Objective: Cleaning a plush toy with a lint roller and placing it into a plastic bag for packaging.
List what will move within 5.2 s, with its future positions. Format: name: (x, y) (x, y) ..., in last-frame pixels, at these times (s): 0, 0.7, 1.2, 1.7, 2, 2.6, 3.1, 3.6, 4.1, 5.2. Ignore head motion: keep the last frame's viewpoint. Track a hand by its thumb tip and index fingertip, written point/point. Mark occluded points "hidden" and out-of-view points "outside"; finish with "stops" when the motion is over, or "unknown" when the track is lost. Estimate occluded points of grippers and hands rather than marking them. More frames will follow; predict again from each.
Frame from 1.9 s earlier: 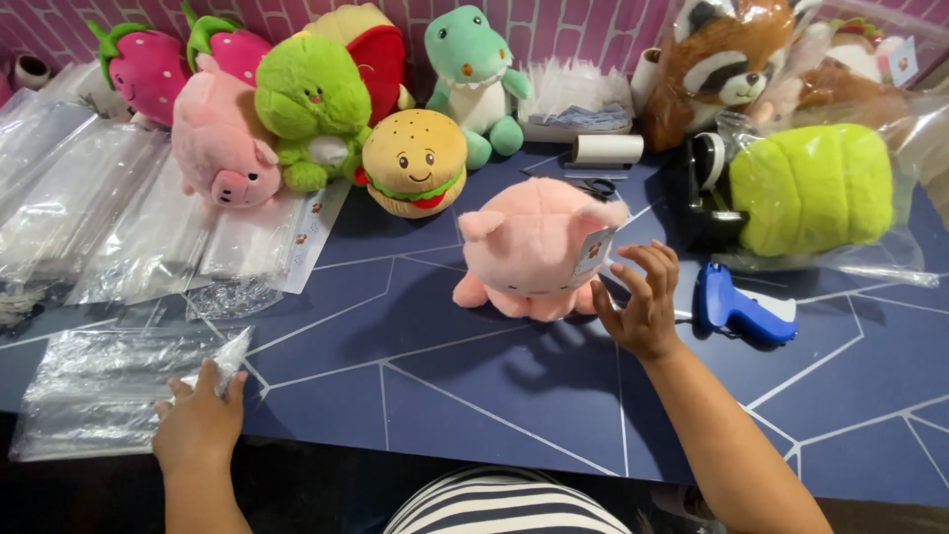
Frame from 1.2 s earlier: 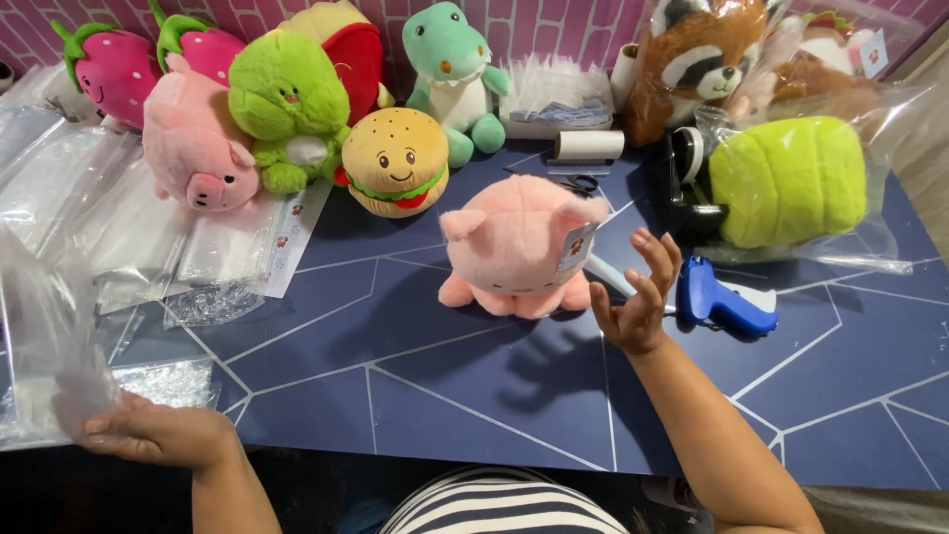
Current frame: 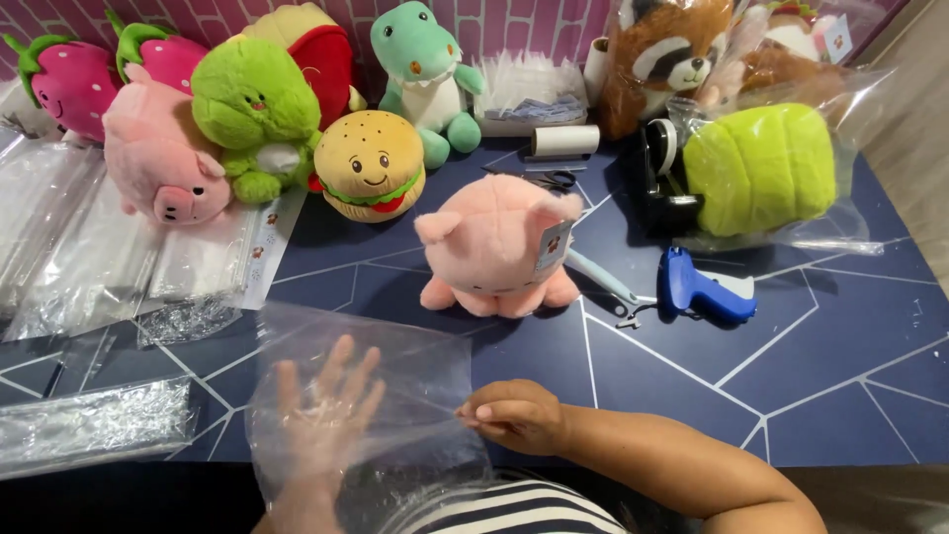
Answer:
pink pig plush with paper tag: (498, 245) (498, 245) (498, 245) (492, 259) (511, 264) (599, 341) (510, 394) (500, 383) (507, 387) (496, 382)
clear plastic bag: (368, 415) (393, 337) (276, 371) (341, 389) (319, 329) (377, 321) (378, 304) (371, 294) (406, 278) (425, 280)
left hand: (276, 379)/(293, 355) (294, 363)/(230, 318) (252, 408)/(119, 408) (342, 415)/(331, 410) (226, 304)/(238, 295) (459, 368)/(459, 342) (437, 321)/(448, 310) (438, 296)/(449, 289) (451, 377)/(436, 323) (401, 380)/(391, 384)
right hand: (473, 424)/(482, 413) (526, 336)/(538, 318) (528, 306)/(629, 207) (507, 313)/(491, 184) (532, 322)/(541, 224) (691, 387)/(656, 343) (644, 336)/(621, 355) (461, 312)/(448, 262) (481, 316)/(486, 294) (514, 373)/(493, 332)

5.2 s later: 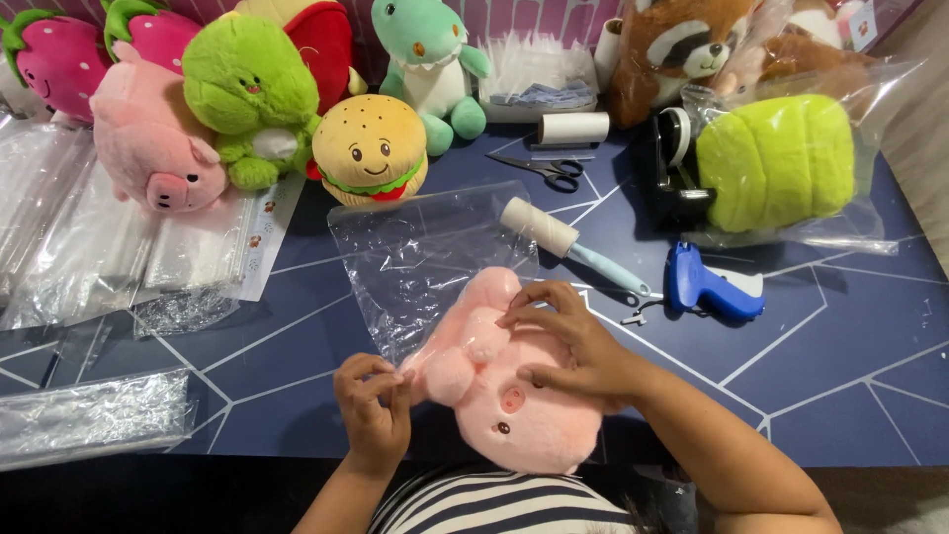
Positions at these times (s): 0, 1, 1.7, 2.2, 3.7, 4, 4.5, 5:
pink pig plush with paper tag: (501, 378) (500, 375) (497, 383) (486, 382) (459, 365) (467, 346) (471, 341) (448, 326)
clear plastic bag: (430, 274) (424, 277) (408, 297) (394, 292) (389, 283) (431, 257) (426, 259) (435, 254)
left hand: (405, 376)/(394, 380) (398, 420)/(394, 389) (356, 401)/(367, 407) (366, 402)/(379, 384) (458, 449)/(400, 378) (450, 430)/(413, 360) (461, 378)/(434, 350) (429, 438)/(388, 328)
right hand: (521, 374)/(500, 330) (520, 374)/(499, 324) (523, 382)/(492, 351) (532, 391)/(498, 356) (530, 394)/(509, 307) (512, 376)/(523, 306) (516, 320)/(524, 308) (522, 404)/(502, 307)

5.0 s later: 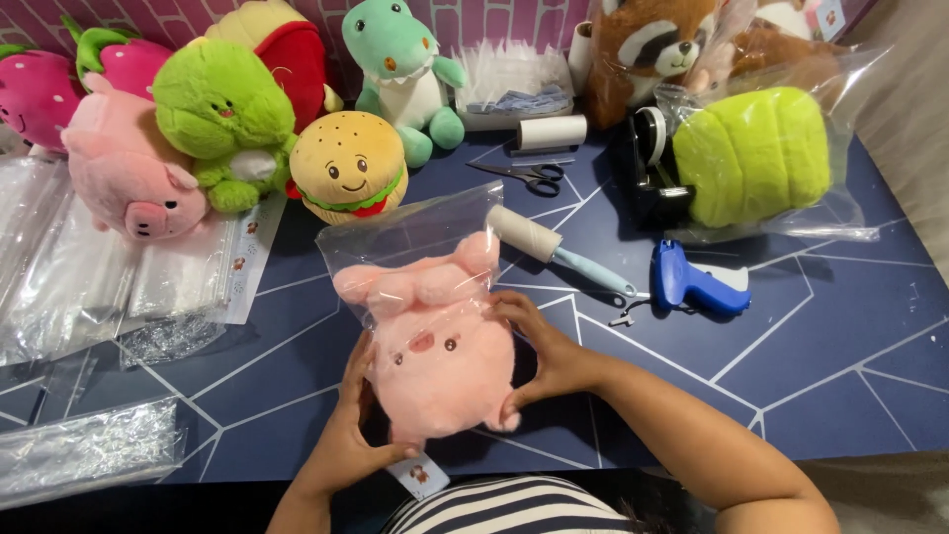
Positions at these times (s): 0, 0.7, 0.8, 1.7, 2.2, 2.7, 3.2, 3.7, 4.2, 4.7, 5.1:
pink pig plush with paper tag: (433, 338) (420, 300) (416, 298) (432, 280) (432, 275) (444, 270) (457, 285) (452, 287) (448, 292) (503, 271) (486, 290)
clear plastic bag: (415, 267) (417, 292) (413, 296) (436, 287) (441, 289) (461, 285) (486, 289) (479, 287) (463, 286) (504, 239) (494, 254)
left hand: (419, 453)/(373, 344) (403, 384)/(383, 355) (395, 379)/(387, 383) (415, 378)/(385, 334) (459, 381)/(450, 355) (376, 354)/(330, 313) (423, 353)/(410, 317) (418, 378)/(352, 309) (429, 455)/(428, 413) (409, 227)/(401, 147) (449, 214)/(445, 200)
right hand: (510, 414)/(485, 316) (479, 354)/(488, 287) (496, 340)/(492, 302) (496, 316)/(516, 276) (463, 397)/(470, 364) (499, 341)/(512, 314) (520, 324)/(534, 312) (630, 358)/(560, 333) (583, 241)/(573, 244) (554, 226)/(525, 231) (601, 228)/(571, 235)

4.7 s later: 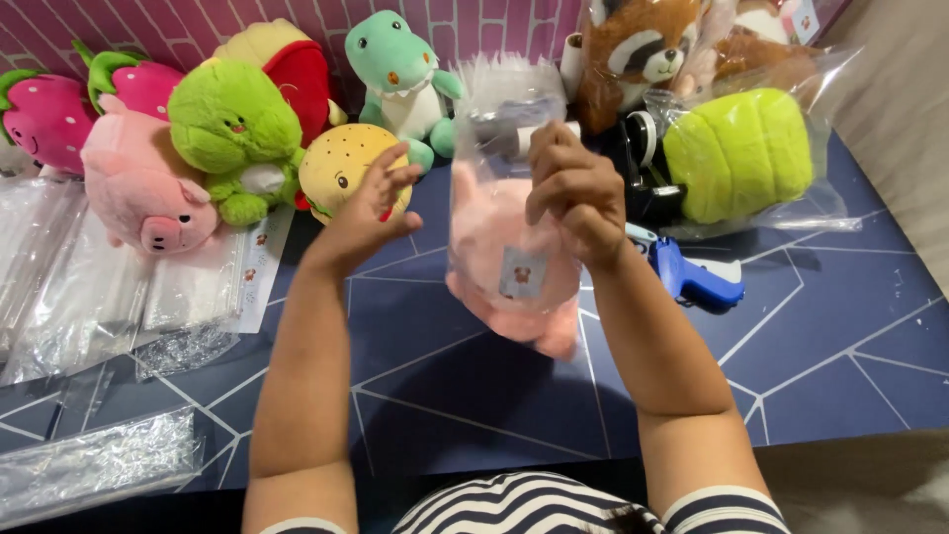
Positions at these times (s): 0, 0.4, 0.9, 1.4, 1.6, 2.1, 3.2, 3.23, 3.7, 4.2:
pink pig plush with paper tag: (512, 260) (496, 279) (493, 283) (493, 286) (500, 292) (504, 301) (505, 278) (505, 278) (497, 274) (489, 274)
clear plastic bag: (512, 230) (502, 245) (496, 248) (496, 252) (499, 250) (502, 272) (504, 256) (504, 256) (496, 254) (490, 245)
left hand: (420, 224)/(407, 151) (458, 211)/(453, 198) (397, 242)/(389, 224) (373, 230)/(373, 223) (368, 247)/(368, 247) (361, 222)/(358, 223) (386, 211)/(342, 158) (386, 208)/(352, 175) (354, 189)/(360, 200) (347, 168)/(332, 151)
right hand: (558, 216)/(531, 222) (602, 215)/(574, 223) (594, 231)/(609, 212) (631, 232)/(631, 197) (650, 226)/(643, 207) (627, 217)/(637, 187) (622, 170)/(633, 144) (622, 172)/(634, 149) (625, 173)/(647, 137) (608, 147)/(639, 98)

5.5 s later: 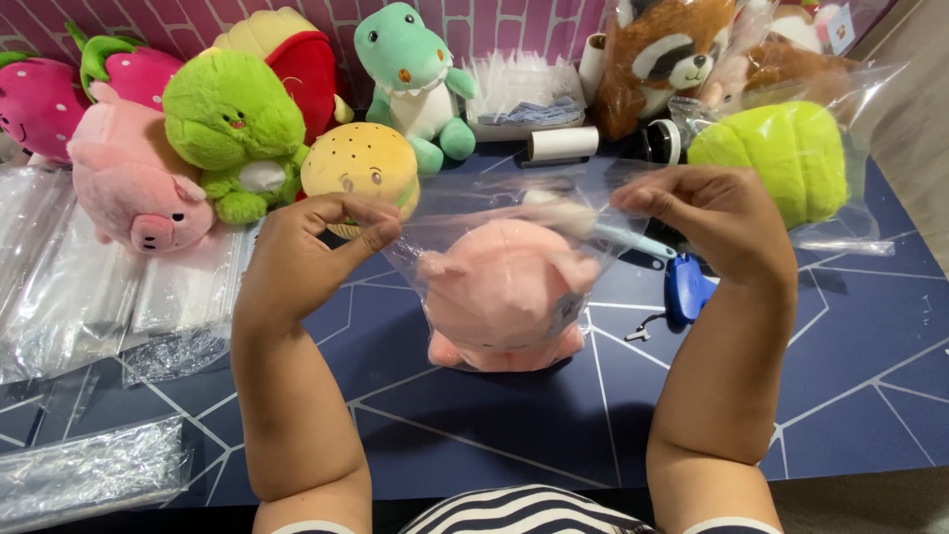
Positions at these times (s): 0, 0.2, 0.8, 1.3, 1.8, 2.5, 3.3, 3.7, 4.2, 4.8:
pink pig plush with paper tag: (506, 294) (509, 277) (502, 259) stops
clear plastic bag: (507, 264) (509, 243) (503, 230) (501, 232) (501, 230) (501, 231) (499, 244) (502, 234) (502, 244) (500, 246)
left hand: (398, 228)/(391, 233) (397, 198)/(395, 204) (374, 176)/(355, 165) (370, 181)/(378, 180) (400, 194)/(374, 157) (404, 195)/(374, 170) (402, 193)/(386, 206) (401, 201)/(385, 177) (399, 200)/(380, 198) (386, 188)/(386, 195)
right hand: (632, 199)/(623, 198) (642, 153)/(625, 168) (649, 134)/(665, 131) (597, 185)/(603, 170) (605, 184)/(614, 149) (589, 185)/(609, 146) (598, 179)/(608, 180) (589, 174)/(609, 149) (600, 170)/(618, 164) (610, 174)/(616, 173)

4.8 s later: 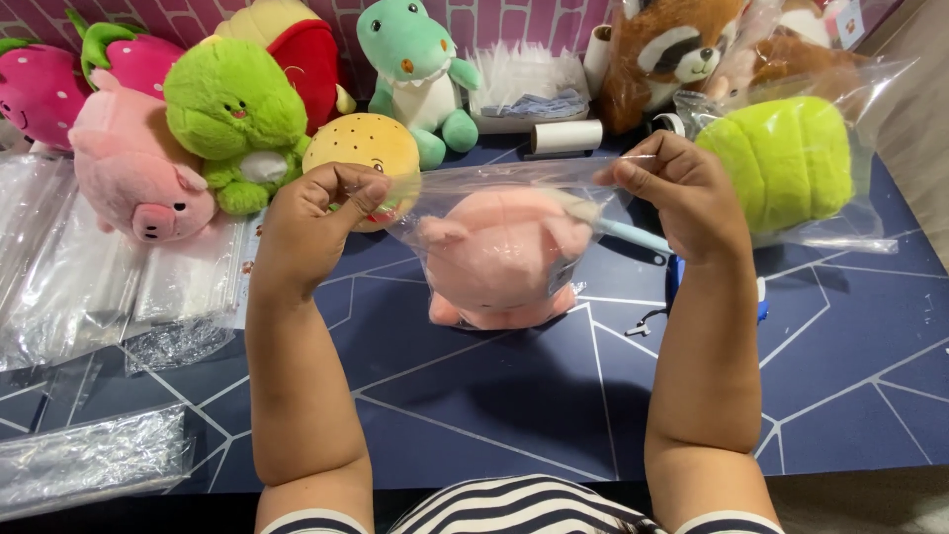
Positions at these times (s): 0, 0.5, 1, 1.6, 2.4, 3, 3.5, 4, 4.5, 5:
pink pig plush with paper tag: (501, 258) (504, 256) (508, 258) (512, 256) (517, 260) (512, 260) (507, 262) (512, 267) (513, 266) (522, 262)
clear plastic bag: (501, 239) (504, 242) (507, 245) (510, 246) (512, 249) (507, 251) (503, 253) (507, 257) (507, 257) (516, 253)
left hand: (388, 179)/(387, 185) (378, 191)/(409, 188) (422, 226)/(413, 196) (424, 212)/(407, 211) (414, 203)/(410, 199) (392, 191)/(397, 183) (390, 182)/(376, 169) (404, 182)/(368, 182) (397, 185)/(373, 189) (538, 259)/(519, 198)
right hand: (613, 167)/(619, 167) (613, 168)/(605, 161) (590, 197)/(603, 158) (595, 198)/(612, 178) (610, 186)/(612, 181) (609, 181)/(580, 186) (554, 223)/(565, 198) (573, 191)/(584, 213) (574, 190)/(597, 222) (578, 183)/(603, 216)

